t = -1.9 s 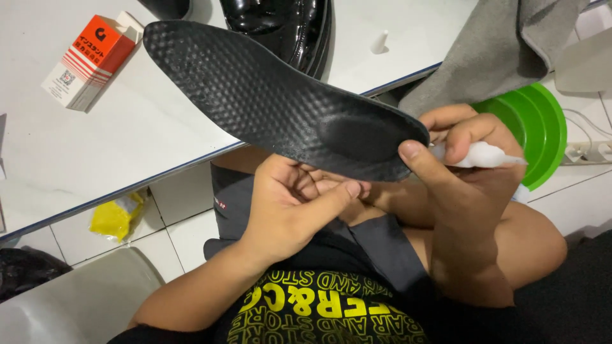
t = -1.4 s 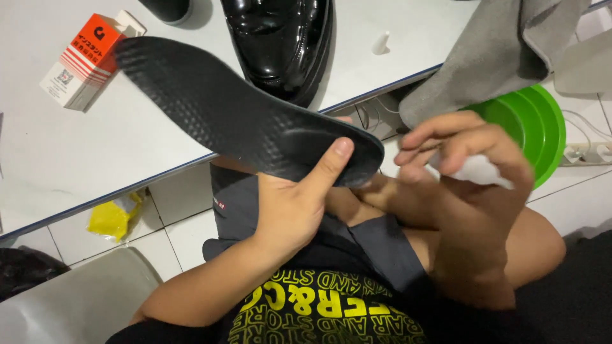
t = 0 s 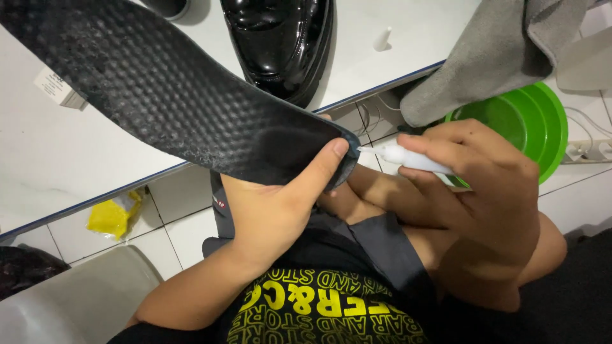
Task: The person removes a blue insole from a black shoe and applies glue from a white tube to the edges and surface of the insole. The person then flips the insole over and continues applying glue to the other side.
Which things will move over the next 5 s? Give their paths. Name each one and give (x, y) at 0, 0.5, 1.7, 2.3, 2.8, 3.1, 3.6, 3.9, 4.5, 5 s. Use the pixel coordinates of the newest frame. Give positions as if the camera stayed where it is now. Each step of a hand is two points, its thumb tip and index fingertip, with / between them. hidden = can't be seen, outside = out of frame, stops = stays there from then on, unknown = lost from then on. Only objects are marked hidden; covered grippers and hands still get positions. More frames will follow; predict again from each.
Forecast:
black textured insole: (182, 100) (194, 93) (242, 99) (251, 108) (240, 110) (247, 117) (231, 114) (250, 127) (204, 127) (205, 121)
small white glue bottle: (409, 158) (406, 158) (416, 179) (481, 141) (433, 161) (444, 145) (424, 153) (413, 166) (392, 178) (393, 180)
left hand: (335, 147)/(321, 135) (337, 147)/(319, 142) (350, 177)/(335, 146) (354, 184)/(340, 149) (354, 173)/(348, 162) (354, 168)/(352, 163) (350, 162)/(346, 160) (340, 161)/(329, 146) (327, 156)/(290, 112) (332, 155)/(298, 114)
right hand: (402, 176)/(406, 141) (402, 170)/(400, 144) (427, 196)/(415, 168) (469, 159)/(467, 124) (378, 186)/(408, 167) (402, 170)/(417, 151) (370, 186)/(402, 153) (404, 187)/(396, 149) (381, 201)/(387, 169) (381, 200)/(389, 171)

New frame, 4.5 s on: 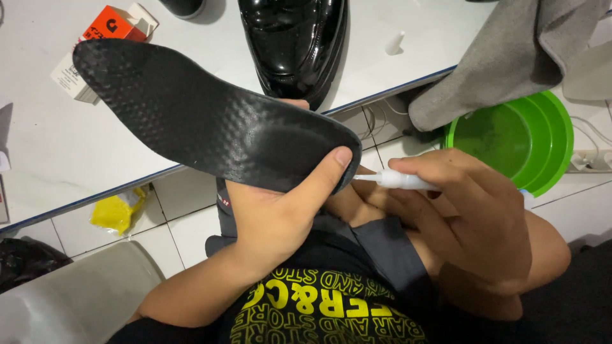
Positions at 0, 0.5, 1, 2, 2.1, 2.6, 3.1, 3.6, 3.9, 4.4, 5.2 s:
black textured insole: (218, 122) (219, 116) (223, 117) (236, 117) (223, 112) (234, 107) (244, 114) (271, 108) (265, 103) (257, 102) (278, 108)
small white glue bottle: (402, 180) (402, 181) (403, 184) (410, 181) (470, 170) (495, 141) (454, 128) (444, 138) (432, 138) (419, 145) (429, 146)
left hand: (338, 154)/(303, 110) (344, 154)/(311, 112) (347, 156)/(320, 116) (348, 166)/(314, 110) (341, 166)/(312, 116) (341, 159)/(323, 114) (350, 169)/(327, 109) (364, 199)/(361, 164) (349, 164)/(349, 137) (344, 157)/(342, 129) (367, 171)/(358, 157)
right hand: (389, 202)/(397, 170) (389, 201)/(399, 172) (396, 206)/(400, 178) (407, 206)/(408, 177) (443, 192)/(455, 156) (469, 153)/(485, 117) (422, 155)/(441, 103) (385, 178)/(433, 117) (380, 180)/(421, 117) (373, 199)/(409, 120) (383, 188)/(419, 125)

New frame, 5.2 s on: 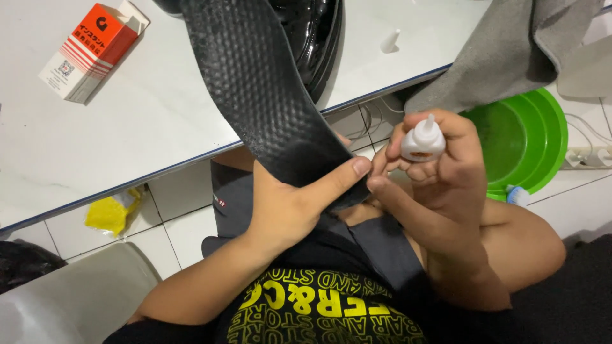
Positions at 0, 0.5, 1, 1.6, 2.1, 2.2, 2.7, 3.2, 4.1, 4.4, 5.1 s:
black textured insole: (270, 105) (269, 105) (275, 104) (284, 102) (279, 102) (286, 104) (279, 106) (279, 109) (281, 104) (270, 94) (274, 94)
small white glue bottle: (423, 140) (439, 129) (411, 142) (414, 136) (423, 139) (433, 149) (421, 162) (420, 159) (434, 140) stops
left hand: (361, 167)/(351, 153) (348, 159)/(348, 149) (344, 168)/(351, 162) (350, 171)/(354, 166) (357, 167)/(359, 142) (356, 173)/(349, 147) (348, 159)/(339, 151) (356, 171)/(345, 151) (356, 167)/(347, 154) (355, 166)/(346, 156) (356, 165)/(350, 151)
right hand: (378, 184)/(412, 119) (426, 156)/(433, 104) (372, 182)/(395, 124) (382, 171)/(397, 118) (375, 180)/(407, 124) (373, 181)/(423, 132) (363, 187)/(407, 147) (373, 186)/(406, 144) (392, 168)/(420, 122) (381, 169)/(421, 122) (377, 168)/(427, 125)

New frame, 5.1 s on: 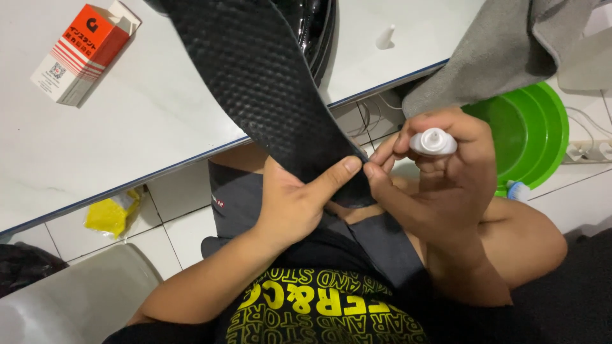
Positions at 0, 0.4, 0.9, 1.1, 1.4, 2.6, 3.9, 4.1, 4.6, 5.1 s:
black textured insole: (270, 96) (263, 90) (291, 100) (285, 99) (274, 100) (285, 107) (294, 97) (290, 95) stops
small white glue bottle: (433, 142) (432, 138) (425, 131) (457, 131) (435, 160) (397, 187) (405, 185) (465, 167) (464, 149) (456, 147)
left hand: (353, 166)/(347, 153) (359, 166)/(350, 154) (358, 164)/(346, 163) (351, 164)/(339, 154) (343, 161)/(334, 152) (333, 170)/(322, 152) (328, 193)/(319, 136) (327, 190)/(314, 131) (333, 188)/(318, 133) (335, 189)/(316, 132)
right hand: (374, 169)/(423, 126) (375, 160)/(421, 123) (368, 176)/(411, 114) (438, 152)/(443, 100) (426, 186)/(419, 146) (409, 207)/(390, 178) (413, 214)/(408, 186) (458, 190)/(455, 153) (445, 169)/(456, 132) (439, 163)/(447, 131)

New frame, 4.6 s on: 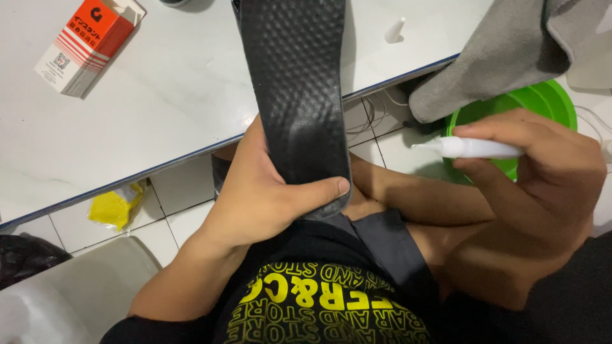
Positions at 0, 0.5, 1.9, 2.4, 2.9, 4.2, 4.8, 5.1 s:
black textured insole: (298, 88) (295, 88) (169, 96) (151, 100) (151, 100) (196, 25) (186, 5) (197, 14)
small white glue bottle: (473, 147) (465, 145) (397, 141) (303, 113) outside (351, 81) (320, 98) (307, 99)
glossy black loafer: (328, 8) (328, 8) (328, 8) (328, 8) outside outside stops
dark cylindrical container: (174, 2) (174, 2) hidden outside hidden hidden hidden hidden
left hand: (337, 186)/(323, 128) (339, 187)/(321, 128) (187, 148)/(150, 100) outside outside (260, 137)/(243, 92) (246, 95)/(233, 92) (246, 100)/(242, 95)
right hand: (453, 167)/(465, 130) (446, 161)/(456, 128) (384, 160)/(384, 127) (299, 127)/(296, 100) outside (352, 98)/(355, 59) (328, 115)/(326, 80) (319, 116)/(309, 88)

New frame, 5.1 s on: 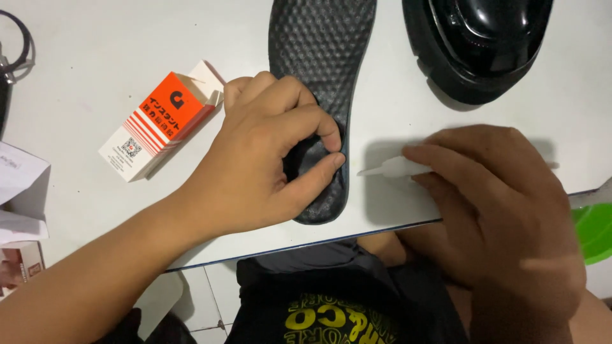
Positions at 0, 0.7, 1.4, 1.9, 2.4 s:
small white glue bottle: (404, 167) (389, 168) (436, 150) (439, 151) (434, 153)
left hand: (332, 161)/(330, 156) (333, 162)/(330, 159) (334, 171)/(334, 159) (325, 166)/(327, 154) (313, 171)/(326, 172)
right hand: (412, 190)/(413, 158) (410, 220)/(385, 156) (452, 163)/(449, 137) (436, 167)/(448, 136) (428, 168)/(438, 139)

